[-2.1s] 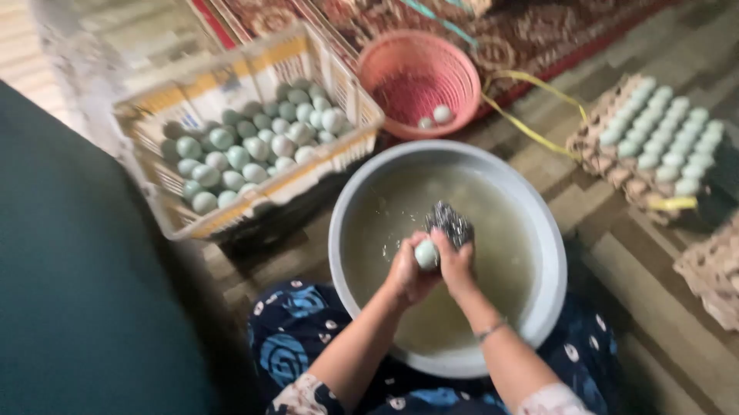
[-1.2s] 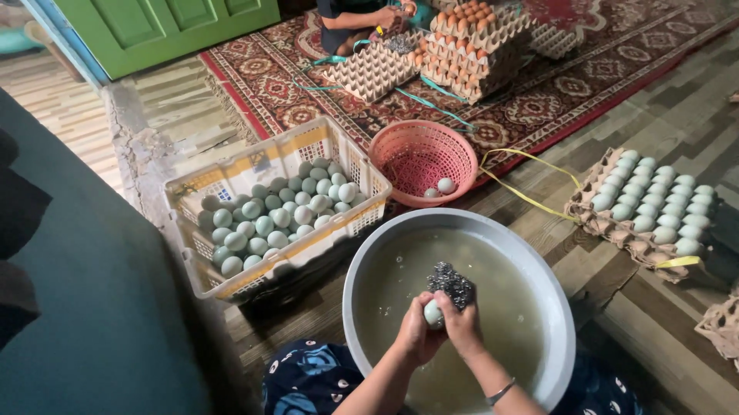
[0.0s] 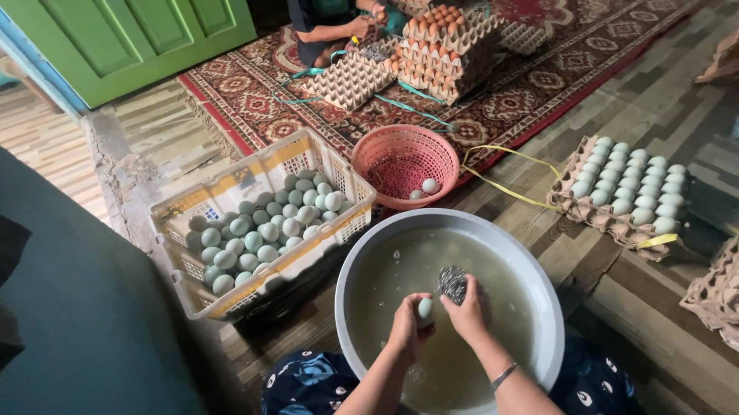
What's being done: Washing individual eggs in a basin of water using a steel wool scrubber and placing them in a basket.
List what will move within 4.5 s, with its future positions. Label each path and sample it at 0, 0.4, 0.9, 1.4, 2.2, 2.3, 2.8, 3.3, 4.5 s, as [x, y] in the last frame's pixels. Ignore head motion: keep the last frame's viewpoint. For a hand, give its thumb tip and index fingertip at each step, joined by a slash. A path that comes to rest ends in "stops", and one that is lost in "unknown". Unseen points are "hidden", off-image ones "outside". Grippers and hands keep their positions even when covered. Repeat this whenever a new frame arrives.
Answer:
steel wool scrubber: [453, 285] [428, 293] [442, 281] [460, 280] [448, 288] [445, 287] [448, 285] [449, 285] [450, 277]
left hand: [419, 300]/[429, 297] [417, 289]/[425, 293] [432, 299]/[435, 302] [418, 296]/[421, 302] [409, 293]/[415, 299] [409, 293]/[415, 300] [409, 292]/[415, 298] [410, 290]/[412, 297] [422, 295]/[435, 303]
right hand: [442, 296]/[466, 275] [421, 307]/[439, 285] [434, 286]/[448, 278] [447, 285]/[462, 280] [436, 296]/[454, 286] [435, 296]/[450, 283] [436, 294]/[456, 280] [437, 292]/[460, 273] [438, 282]/[459, 271]

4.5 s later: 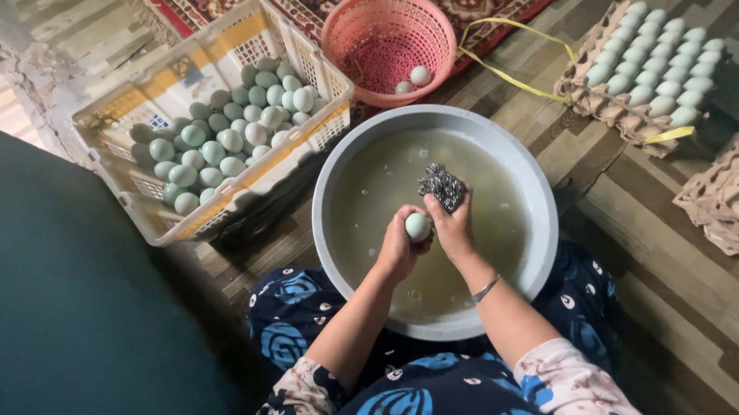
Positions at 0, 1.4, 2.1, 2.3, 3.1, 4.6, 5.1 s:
steel wool scrubber: [442, 187] [419, 205] [430, 197] [419, 203] [433, 199] [442, 194] [420, 198]
left hand: [410, 207]/[424, 215] [392, 211]/[401, 220] [403, 209]/[411, 222] [396, 209]/[406, 217] [410, 212]/[416, 224] [411, 203]/[416, 206] [416, 216]/[412, 210]
right hand: [428, 193]/[452, 180] [410, 216]/[429, 195] [420, 208]/[435, 192] [409, 217]/[430, 192] [423, 211]/[438, 197] [428, 202]/[453, 185] [408, 211]/[429, 190]

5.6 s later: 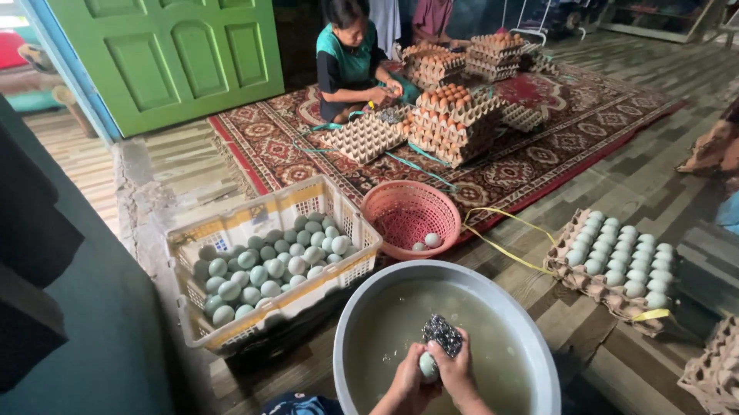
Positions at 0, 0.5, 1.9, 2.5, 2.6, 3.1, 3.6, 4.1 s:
steel wool scrubber: [442, 334] [430, 345] [441, 342] [450, 348] [449, 337] [428, 347] [441, 338] [436, 345]
pale blue-green egg: [428, 365] hidden [427, 375] [409, 362] [412, 360] [415, 361] [419, 361] [411, 361]
left hand: [424, 345]/[429, 358] [420, 350]/[426, 352] [426, 351]/[424, 361] [400, 348]/[416, 356] [400, 348]/[419, 352] [417, 339]/[429, 351] [413, 350]/[417, 355] [404, 347]/[408, 356]
right hand: [433, 345]/[448, 331] [418, 357]/[439, 337] [430, 351]/[452, 337] [450, 361]/[452, 335] [442, 347]/[457, 328] [419, 358]/[439, 334] [431, 348]/[448, 330] [431, 361]/[444, 332]

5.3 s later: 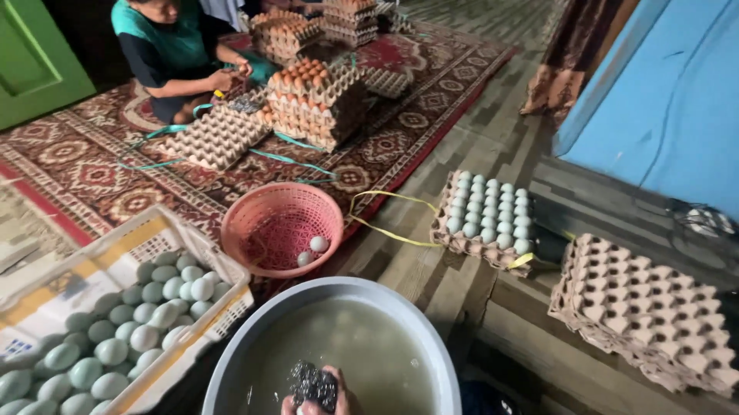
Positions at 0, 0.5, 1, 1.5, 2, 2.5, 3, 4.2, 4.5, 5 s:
steel wool scrubber: [313, 386] [319, 379] [315, 389] [341, 365] [327, 383] [320, 390] [330, 371] [338, 361] [346, 361] [340, 375]
pale blue-green egg: hidden outside [314, 408] [313, 399] outside outside outside [334, 412] [321, 399] hidden
right hand: [297, 396]/[293, 401] [310, 397]/[321, 369] [309, 408]/[324, 368] [337, 386]/[347, 347] [314, 404]/[332, 369] [316, 406]/[332, 370] [319, 396]/[334, 362] [332, 380]/[345, 346] [352, 387]/[350, 348] [341, 392]/[344, 355]

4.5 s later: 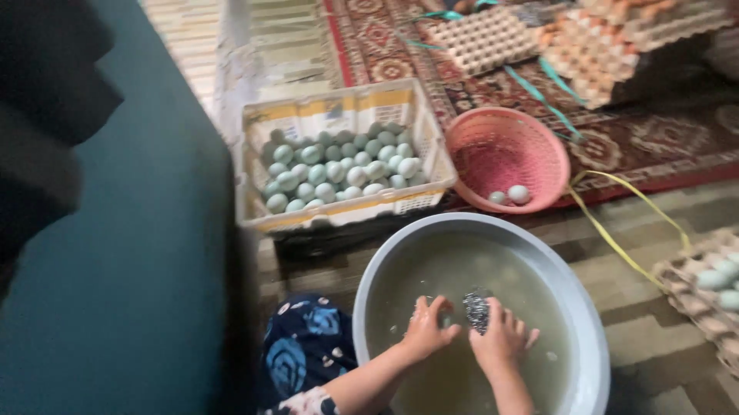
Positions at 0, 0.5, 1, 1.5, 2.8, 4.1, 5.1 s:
steel wool scrubber: [478, 310] [463, 315] [457, 315] [463, 318] [482, 308] [477, 311] [470, 312]
pale blue-green egg: [443, 319] hidden hidden hidden [452, 323] [391, 177] [396, 183]
left hand: [456, 331]/[449, 314] [448, 323]/[441, 323] [444, 333]/[439, 326] [446, 330]/[439, 322] [455, 336]/[461, 315] [397, 182]/[392, 169] [397, 186]/[404, 175]
right hand: [469, 333]/[489, 304] [455, 328]/[477, 304] [453, 329]/[472, 307] [455, 333]/[475, 309] [470, 322]/[497, 302] [461, 322]/[490, 303] [456, 324]/[483, 303]

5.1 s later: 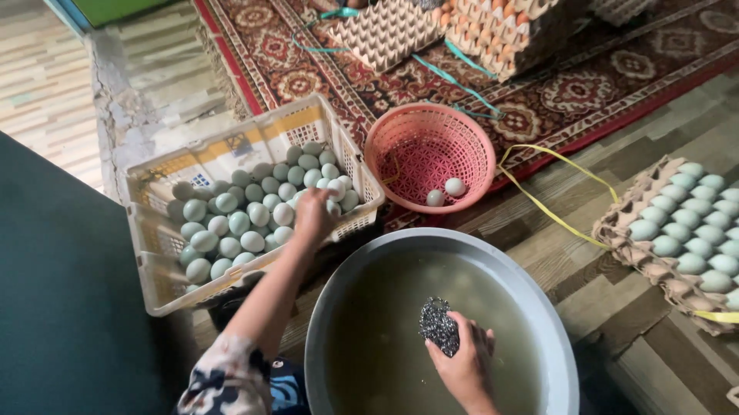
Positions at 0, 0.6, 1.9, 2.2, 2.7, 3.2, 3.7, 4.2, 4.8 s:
steel wool scrubber: [439, 326] [435, 320] [452, 332] [414, 363] [434, 338] [415, 362] [444, 335] [432, 348] [443, 339]
pale blue-green egg: hidden hidden [407, 347] [409, 354] [412, 367] [416, 370] [420, 373] [410, 376] [418, 382]
left hand: [334, 210]/[338, 196] [383, 392]/[389, 361] [404, 331]/[413, 336] [403, 334]/[417, 337] [409, 342]/[426, 354] [403, 340]/[423, 351] [411, 346]/[421, 354] [415, 352]/[427, 343] [421, 378]/[419, 370]
right hand: [428, 342]/[450, 314] [428, 337]/[447, 311] [437, 338]/[456, 324] [402, 371]/[431, 349] [419, 349]/[446, 333] [404, 367]/[438, 344] [427, 346]/[450, 332] [414, 359]/[445, 337] [422, 356]/[450, 333]

